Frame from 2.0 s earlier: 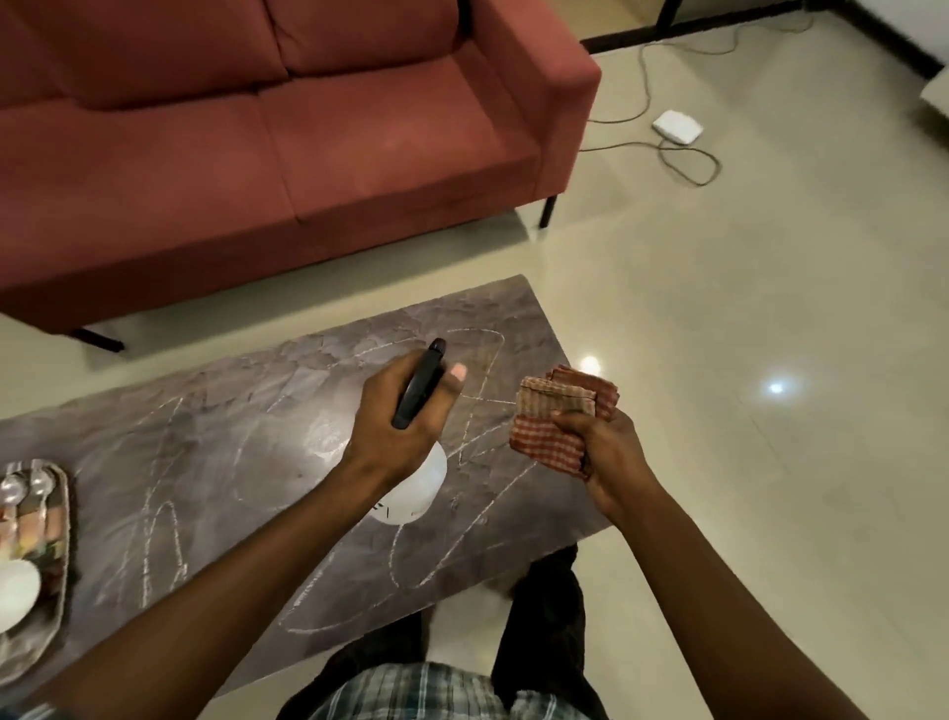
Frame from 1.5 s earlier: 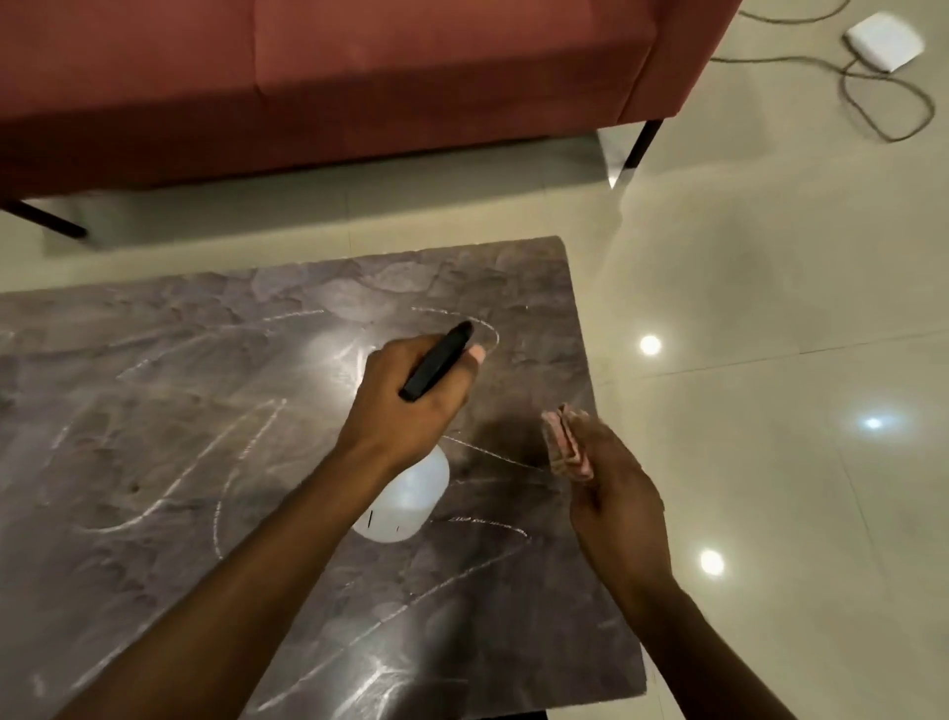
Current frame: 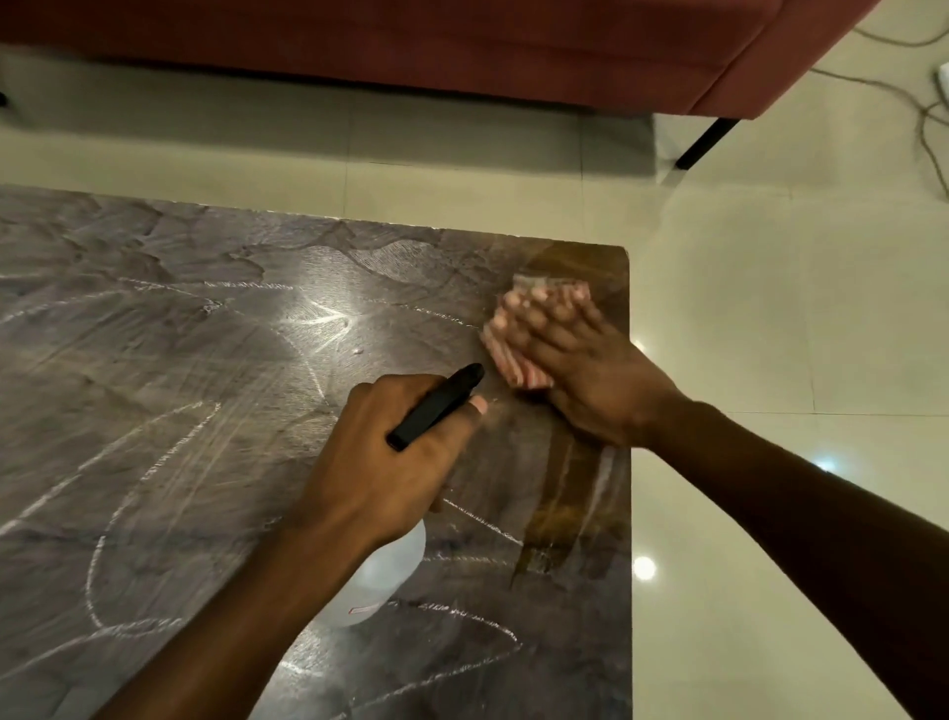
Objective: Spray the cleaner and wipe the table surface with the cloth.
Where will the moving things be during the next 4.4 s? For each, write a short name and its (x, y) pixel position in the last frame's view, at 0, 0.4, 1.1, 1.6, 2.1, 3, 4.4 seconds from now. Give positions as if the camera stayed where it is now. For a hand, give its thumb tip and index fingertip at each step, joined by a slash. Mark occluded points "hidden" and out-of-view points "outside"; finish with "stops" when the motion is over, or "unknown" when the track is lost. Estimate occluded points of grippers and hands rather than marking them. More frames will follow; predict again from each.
white spray bottle with black trigger: (385, 557) (365, 607) outside outside outside outside outside
red checked cloth: (534, 333) (542, 363) (560, 531) (548, 633) outside (623, 707) (457, 687)
left hand: (475, 400)/(443, 443) (464, 445)/(437, 489) (470, 685)/outside outside outside outside outside
right hand: (545, 393)/(514, 331) (547, 432)/(527, 367) (580, 582)/(533, 525) (567, 665)/(528, 598) outside outside/(594, 673) outside/(409, 691)

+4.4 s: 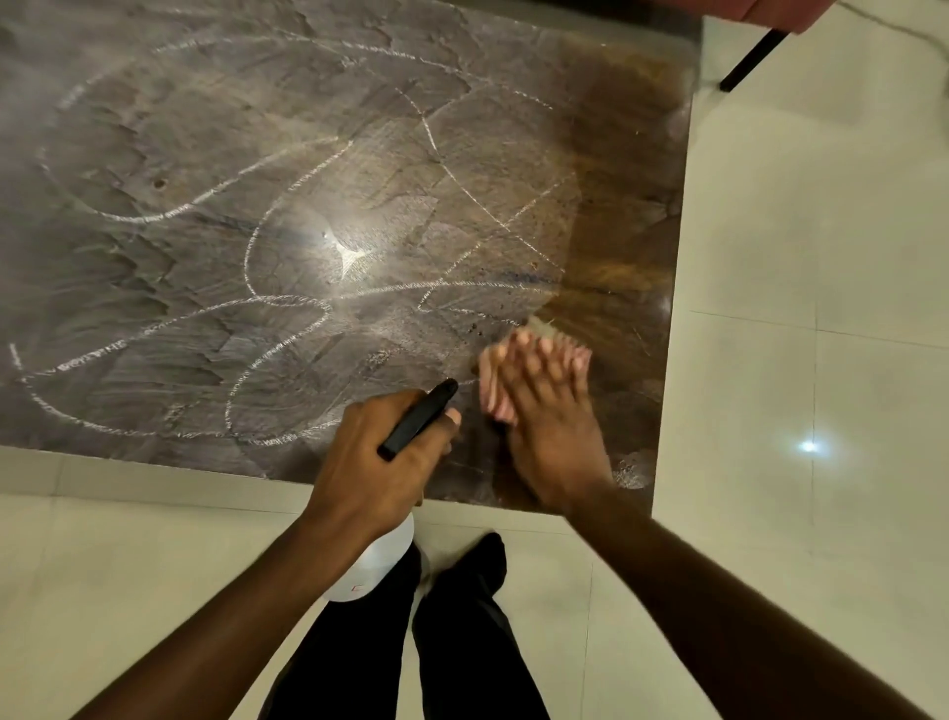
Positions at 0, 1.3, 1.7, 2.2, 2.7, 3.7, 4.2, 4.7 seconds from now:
white spray bottle with black trigger: (377, 552) (415, 336) (434, 281) (435, 230) (428, 197) (316, 267) (262, 351) (195, 402)
red checked cloth: (531, 371) (489, 308) (624, 126) (526, 151) (469, 172) (475, 108) (518, 94) (478, 137)
left hand: (451, 404)/(439, 439) (469, 213)/(454, 263) (482, 158)/(484, 198) (482, 104)/(482, 148) (466, 78)/(470, 113) (365, 142)/(360, 197) (331, 230)/(323, 287) (288, 263)/(280, 324)
right hand: (502, 438)/(493, 370) (478, 361)/(455, 294) (597, 164)/(603, 102) (546, 177)/(525, 121) (490, 218)/(446, 188) (464, 160)/(452, 93) (477, 134)/(496, 78) (463, 178)/(464, 116)

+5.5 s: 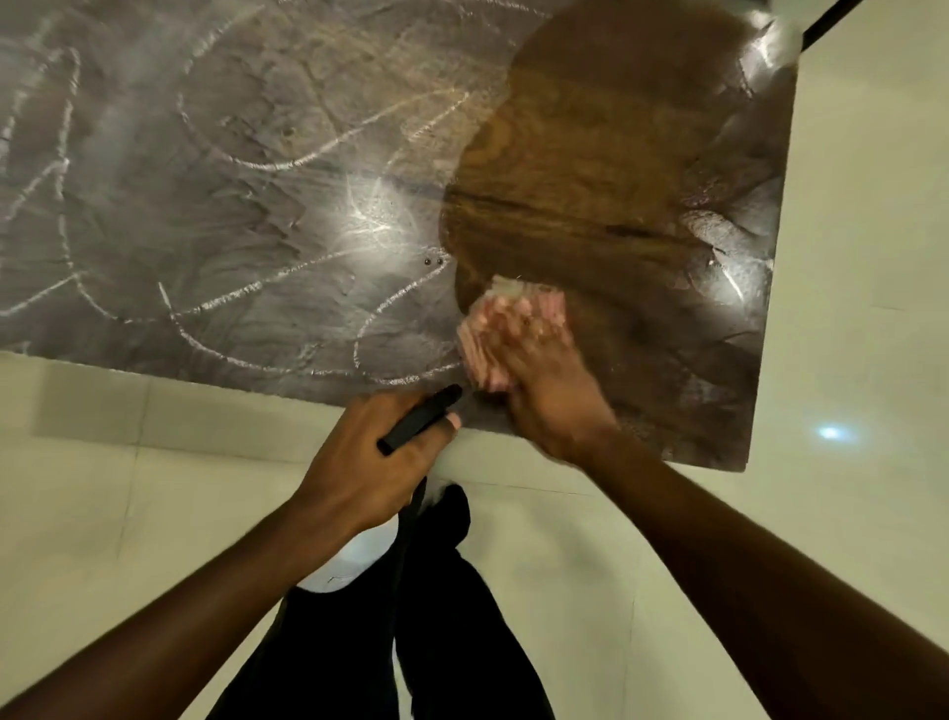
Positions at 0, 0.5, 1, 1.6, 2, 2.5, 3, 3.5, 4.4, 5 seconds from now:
white spray bottle with black trigger: (360, 543) (335, 572) (293, 517) (245, 464) (211, 407) (205, 350) (270, 271) (279, 216) (368, 92) (305, 53)
red checked cloth: (512, 333) (604, 385) (581, 353) (538, 271) (396, 304) (326, 350) (433, 156) (538, 67) outside outside
left hand: (453, 409)/(434, 443) (418, 424)/(394, 463) (354, 367)/(347, 417) (310, 317)/(301, 371) (279, 257)/(281, 302) (285, 202)/(279, 254) (334, 134)/(336, 184) (335, 78)/(341, 135) outside outside
right hand: (507, 378)/(491, 319) (544, 409)/(587, 357) (546, 388)/(578, 332) (507, 311)/(536, 250) (417, 345)/(377, 293) (332, 388)/(293, 345) (400, 193)/(423, 132) (525, 119)/(532, 46) (545, 28)/outside outside

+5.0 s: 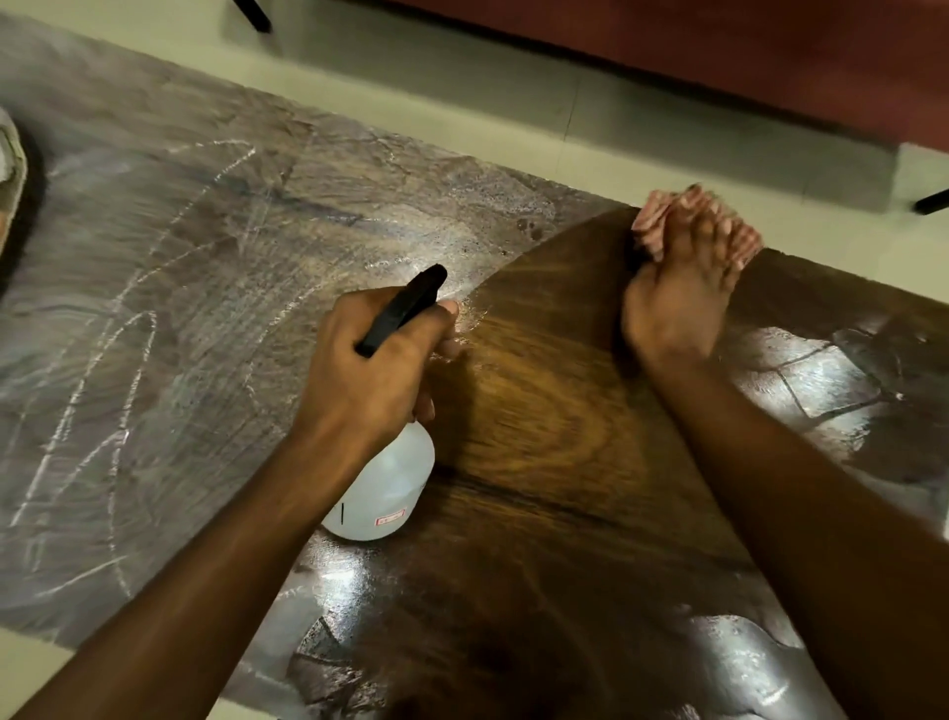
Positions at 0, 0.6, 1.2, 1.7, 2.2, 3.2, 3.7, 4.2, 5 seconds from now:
white spray bottle with black trigger: (385, 471) (289, 500) (181, 606) (69, 718) outside outside outside outside outside
red checked cloth: (694, 232) (583, 199) (491, 271) (336, 508) (250, 655) outside (302, 567) (249, 492) (143, 457)
left hand: (442, 300)/(457, 318) (353, 328)/(375, 344) (267, 430)/(291, 451) (190, 536)/(193, 573) (113, 674)/(154, 660) outside outside outside outside
right hand: (653, 266)/(691, 205) (551, 237)/(571, 166) (493, 326)/(477, 250) (388, 537)/(329, 486) (274, 709)/(219, 659) outside (271, 616)/(289, 540) (250, 545)/(245, 467) (124, 502)/(149, 423)

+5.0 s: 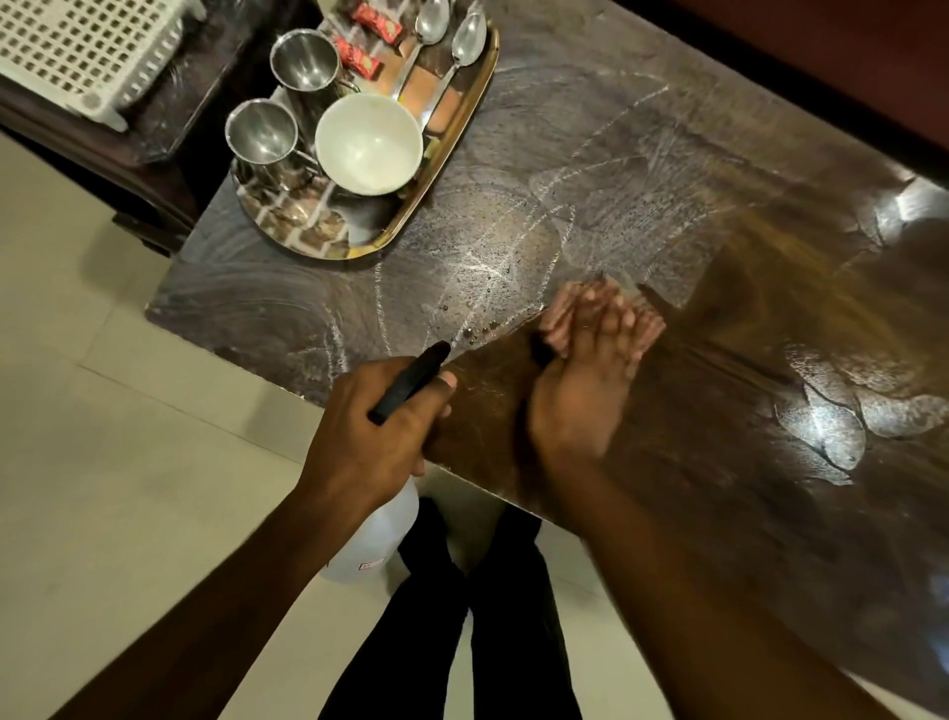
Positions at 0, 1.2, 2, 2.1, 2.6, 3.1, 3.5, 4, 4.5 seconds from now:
white spray bottle with black trigger: (378, 523) (469, 363) (561, 214) (561, 219) (582, 264) (616, 266) (621, 212) (550, 196) (514, 242)
red checked cloth: (599, 322) (582, 113) (798, 109) (769, 128) (803, 197) (764, 219) (674, 121) (581, 74) (541, 98)
left hand: (445, 370)/(448, 397) (506, 228)/(500, 276) (620, 79)/(612, 116) (627, 82)/(611, 115) (680, 172)/(662, 208) (719, 157)/(677, 200) (687, 79)/(664, 125) (602, 59)/(595, 90) (562, 119)/(552, 164)
right hand: (569, 359)/(607, 294) (594, 155)/(573, 89) (774, 148)/(793, 79) (729, 185)/(747, 113) (793, 239)/(802, 170) (786, 252)/(781, 186) (655, 160)/(657, 105) (587, 116)/(569, 49) (546, 159)/(522, 110)

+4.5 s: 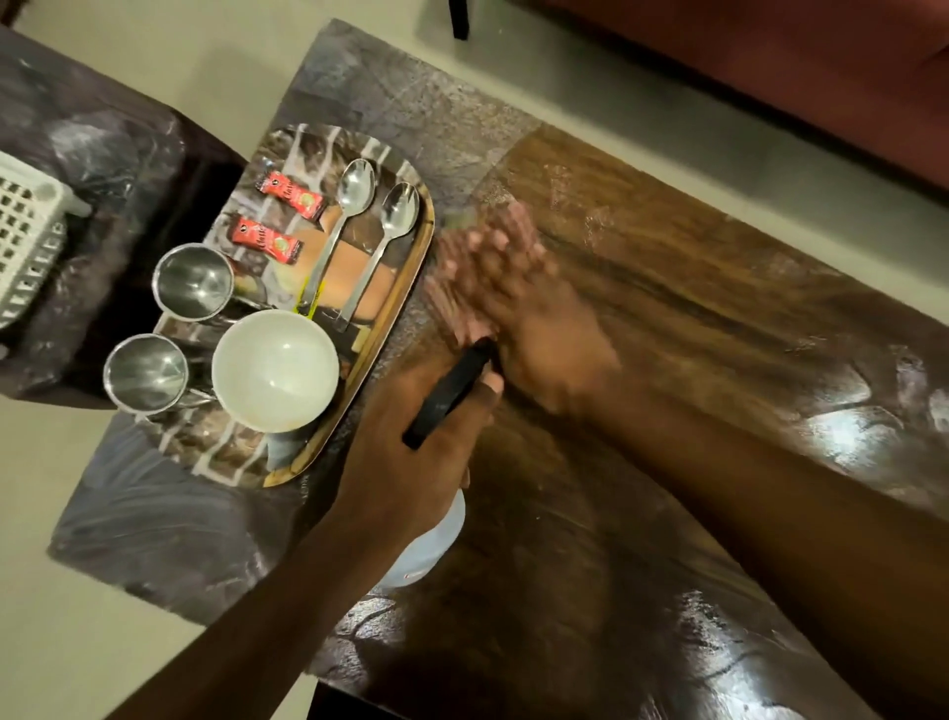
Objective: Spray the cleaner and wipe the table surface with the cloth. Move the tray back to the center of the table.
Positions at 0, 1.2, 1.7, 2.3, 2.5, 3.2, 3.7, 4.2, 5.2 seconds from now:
white spray bottle with black trigger: (430, 534) outside outside (38, 595) (48, 586) stops
red checked cloth: (486, 270) (383, 528) (285, 587) (293, 596) stops
patterned tray with cups, bowl, spoons and candies: (289, 304) (289, 304) (289, 304) (289, 304) (289, 304) (283, 310) (278, 297) (141, 455) outside
left hand: (485, 380)/(484, 405) outside outside (4, 658)/outside outside (189, 469)/(163, 435) (152, 448)/(104, 390) unknown
right hand: (491, 352)/(462, 292) (367, 617)/(342, 539) (261, 686)/(250, 593) (357, 368)/(371, 321) (386, 219)/(393, 183) (387, 158)/(371, 143) (436, 151)/(408, 136) outside outside

